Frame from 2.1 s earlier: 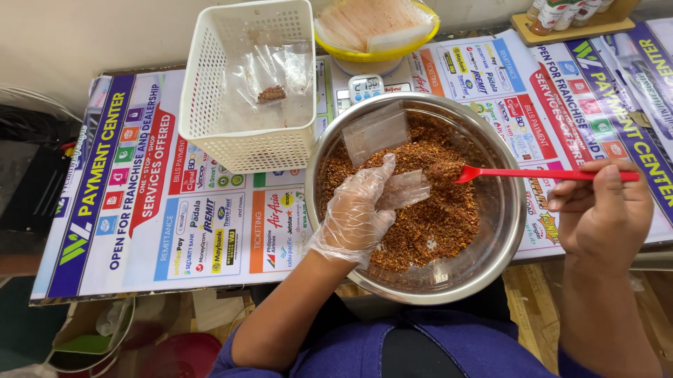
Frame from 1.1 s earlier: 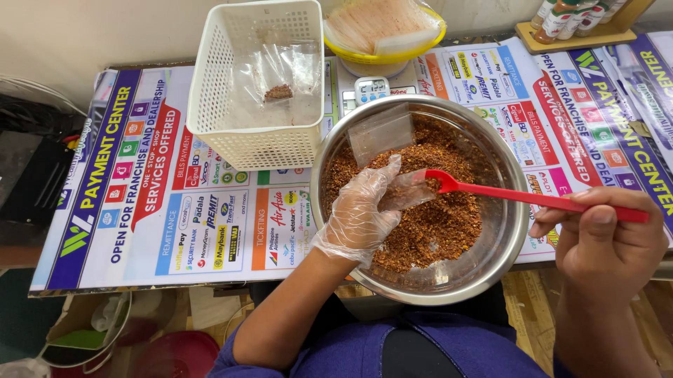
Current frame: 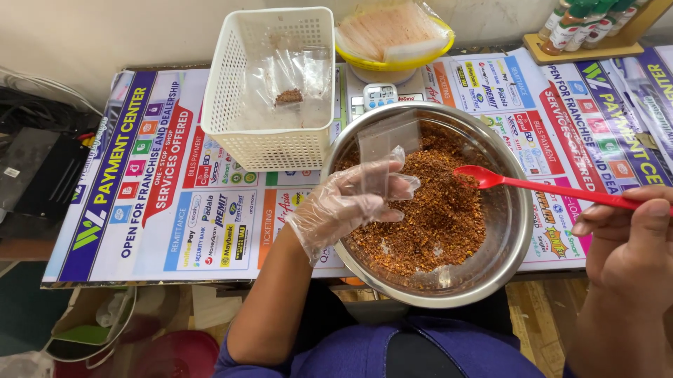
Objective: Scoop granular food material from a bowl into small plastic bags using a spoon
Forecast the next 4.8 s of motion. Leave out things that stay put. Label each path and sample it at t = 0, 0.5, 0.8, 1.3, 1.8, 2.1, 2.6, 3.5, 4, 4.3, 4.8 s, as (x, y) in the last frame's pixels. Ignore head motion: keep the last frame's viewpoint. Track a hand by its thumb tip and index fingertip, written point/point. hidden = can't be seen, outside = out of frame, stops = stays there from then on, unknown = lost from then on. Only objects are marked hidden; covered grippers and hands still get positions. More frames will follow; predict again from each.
red long-handled plastic spoon: (557, 190) (520, 198) (517, 205) (514, 205) (511, 205) (512, 204) (514, 203) (512, 205) (511, 204) (519, 201) (552, 199)
small clear plastic bag: (379, 176) (316, 153) (270, 74) (283, 77) (282, 82) (285, 79) (293, 76) stops
small clear plastic bag: hidden hidden hidden hidden hidden hidden hidden hidden (399, 135) (395, 129) (418, 184)
left hand: (378, 207)/(400, 167) (339, 150)/(337, 149) (273, 64)/(278, 64) (268, 69)/(277, 66) (272, 75)/(271, 51) (268, 77)/(268, 28) (280, 57)/(289, 18) (410, 139)/(388, 127) (386, 123)/(389, 116) (397, 111)/(403, 106) (404, 184)/(415, 173)
right hand: (661, 202)/(632, 196) (580, 185)/(564, 191) (568, 195)/(556, 196) (566, 198)/(554, 199) (564, 199)/(552, 200) (565, 197)/(552, 198) (565, 196)/(554, 198) (566, 198)/(555, 200) (565, 198)/(552, 200) (573, 197)/(563, 198) (628, 223)/(610, 212)

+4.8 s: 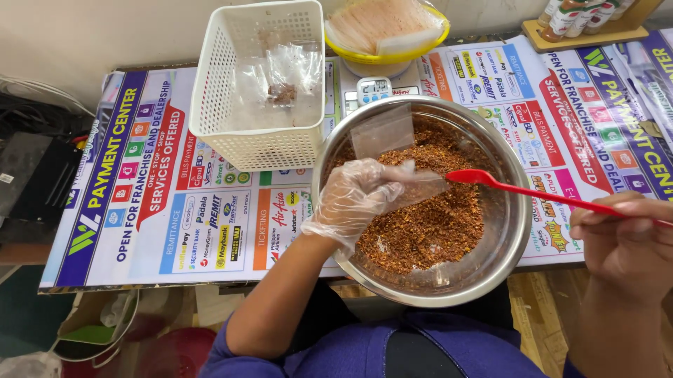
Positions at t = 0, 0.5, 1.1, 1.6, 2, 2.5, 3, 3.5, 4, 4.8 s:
red long-handled plastic spoon: (555, 197) (543, 212) (492, 224) (505, 212) (565, 197) (513, 202) (544, 190) (521, 187) (554, 172) (529, 186)
small clear plastic bag: (414, 186) (415, 200) (427, 209) (427, 196) (407, 189) (403, 190) (407, 192) (408, 190) (404, 187) (380, 171)
left hand: (400, 185)/(411, 174) (401, 201)/(397, 197) (424, 208)/(426, 183) (409, 203)/(423, 157) (391, 209)/(394, 156) (389, 213)/(391, 157) (389, 214)/(394, 156) (386, 212)/(396, 155) (389, 217)/(395, 159) (372, 179)/(391, 165)
right hand: (636, 222)/(616, 210) (658, 242)/(632, 232) (555, 240)/(539, 226) (572, 222)/(556, 212) (623, 202)/(608, 200) (564, 196)/(553, 200) (621, 187)/(602, 189) (587, 178)/(571, 183) (660, 179)/(634, 177) (590, 179)/(577, 182)

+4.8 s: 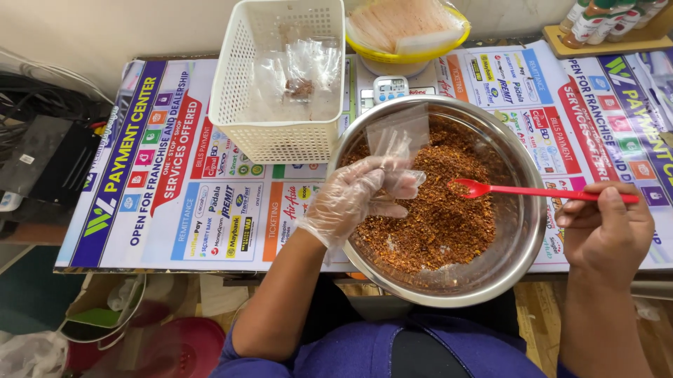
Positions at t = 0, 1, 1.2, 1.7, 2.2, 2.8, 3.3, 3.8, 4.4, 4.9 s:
red long-handled plastic spoon: (543, 192) (524, 199) (523, 201) (521, 198) (517, 196) (517, 199) (515, 197) (515, 198) (516, 197) (526, 198)
small clear plastic bag: (395, 168) (297, 66) (300, 74) (297, 77) (307, 75) (302, 69) stops
small clear plastic bag: hidden hidden hidden hidden hidden hidden hidden hidden (399, 131) (413, 148)
left hand: (386, 176)/(405, 164) (284, 61)/(291, 61) (291, 68)/(293, 74) (283, 87)/(279, 86) (291, 65)/(308, 71) (282, 74)/(280, 78) (293, 82)/(296, 62) (392, 139)/(386, 115) (378, 117)/(388, 109) (394, 140)/(393, 142)
right hand: (606, 188)/(593, 191) (578, 193)/(568, 194) (577, 195)/(568, 195) (576, 192)/(565, 192) (571, 191)/(559, 191) (571, 194)/(559, 192) (569, 192)/(558, 191) (568, 194)/(557, 192) (568, 194)/(558, 192) (586, 194)/(574, 196)

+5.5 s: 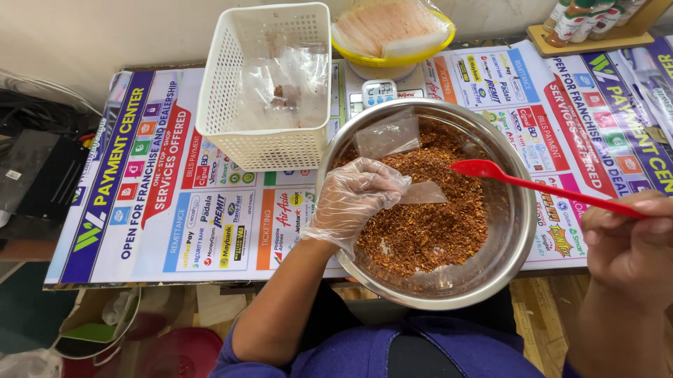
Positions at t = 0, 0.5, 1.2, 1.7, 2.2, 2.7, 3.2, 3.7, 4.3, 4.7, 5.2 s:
red long-handled plastic spoon: (552, 190) (529, 218) (522, 208) (539, 206) (546, 193) (530, 200) (567, 197) (534, 202) (551, 205) (554, 203) (523, 200)
small clear plastic bag: (416, 193) (419, 196) (414, 194) (408, 189) (406, 194) (412, 195) (397, 195) (406, 194) (412, 198) (412, 199) (377, 164)
left hand: (401, 194)/(399, 188) (408, 199)/(408, 191) (400, 209)/(412, 154) (391, 210)/(395, 152) (389, 218)/(393, 158) (392, 219)/(401, 161) (401, 241)/(413, 183) (395, 225)/(398, 161) (388, 221)/(399, 163) (393, 223)/(403, 165) (377, 188)/(397, 171)
right hand: (655, 218)/(637, 212) (614, 241)/(593, 227) (600, 221)/(581, 209) (582, 205)/(569, 205) (603, 190)/(589, 194) (605, 205)/(588, 203) (659, 211)/(632, 204) (588, 190)/(578, 197) (633, 209)/(613, 210) (638, 214)/(617, 211) (584, 187)/(570, 191)

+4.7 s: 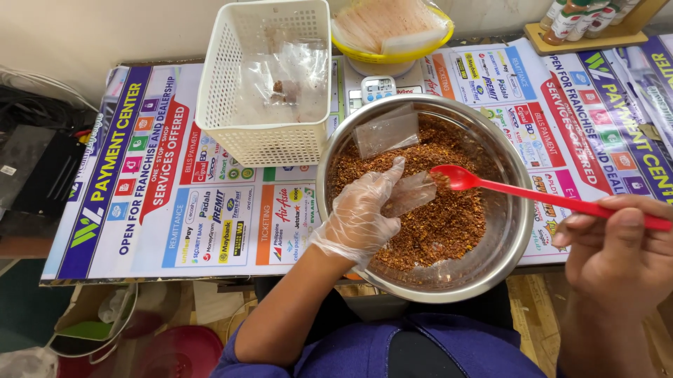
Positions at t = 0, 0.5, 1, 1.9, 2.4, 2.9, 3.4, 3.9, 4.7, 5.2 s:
red long-handled plastic spoon: (548, 198) (517, 196) (517, 200) (515, 201) (518, 201) (520, 200) (515, 203) (520, 205) (555, 189) (518, 211)
small clear plastic bag: (408, 194) (372, 160) (277, 70) (276, 82) (277, 73) (284, 75) stops
small clear plastic bag: hidden hidden hidden hidden hidden hidden hidden (389, 128) (417, 170) (425, 187)
left hand: (390, 219)/(399, 161) (374, 184)/(394, 167) (293, 68)/(293, 65) (272, 96)/(279, 93) (268, 74)/(281, 65) (245, 74)/(251, 80) (363, 88)/(358, 81) (373, 114)/(377, 114) (394, 169)/(395, 160) (410, 182)/(415, 168)
right hand: (629, 209)/(609, 206) (577, 183)/(563, 187) (572, 188)/(557, 191) (568, 190)/(556, 192) (574, 190)/(561, 192) (576, 189)/(563, 192) (571, 192)/(558, 194) (576, 193)/(564, 196) (654, 234)/(637, 216) (597, 234)/(580, 217)

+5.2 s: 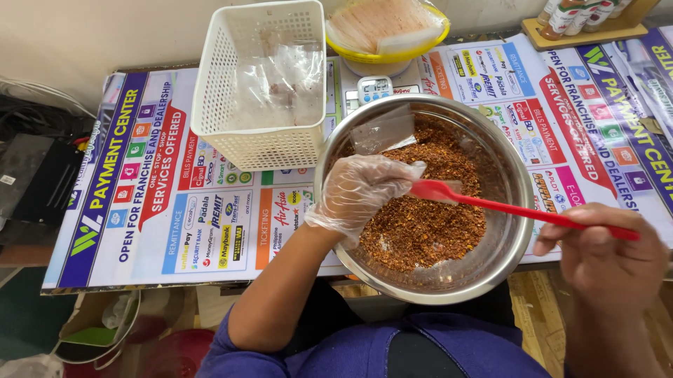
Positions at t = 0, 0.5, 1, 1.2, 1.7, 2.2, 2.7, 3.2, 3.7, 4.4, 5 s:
red long-handled plastic spoon: (520, 211) (510, 205) (508, 206) (552, 194) (544, 204) (562, 189) (532, 198) (528, 208) (540, 194) (556, 187) (548, 194)
small clear plastic bag: (426, 188) (435, 195) (427, 190) (412, 184) (406, 189) (408, 195) (417, 198) (416, 199) (407, 194) (376, 177) (283, 73)
left hand: (410, 184)/(415, 169) (420, 204)/(432, 151) (409, 209)/(419, 156) (394, 205)/(405, 155) (388, 211)/(399, 158) (383, 213)/(401, 161) (393, 214)/(409, 166) (397, 209)/(410, 167) (388, 214)/(398, 162) (373, 208)/(392, 169) (286, 63)/(289, 67)
right hand: (601, 234)/(584, 216) (578, 217)/(561, 206) (580, 223)/(566, 213) (655, 205)/(623, 200) (597, 183)/(583, 194) (646, 184)/(615, 188) (609, 195)/(588, 197) (599, 216)/(581, 209) (655, 204)/(624, 200) (666, 198)/(637, 191) (651, 193)/(619, 190)

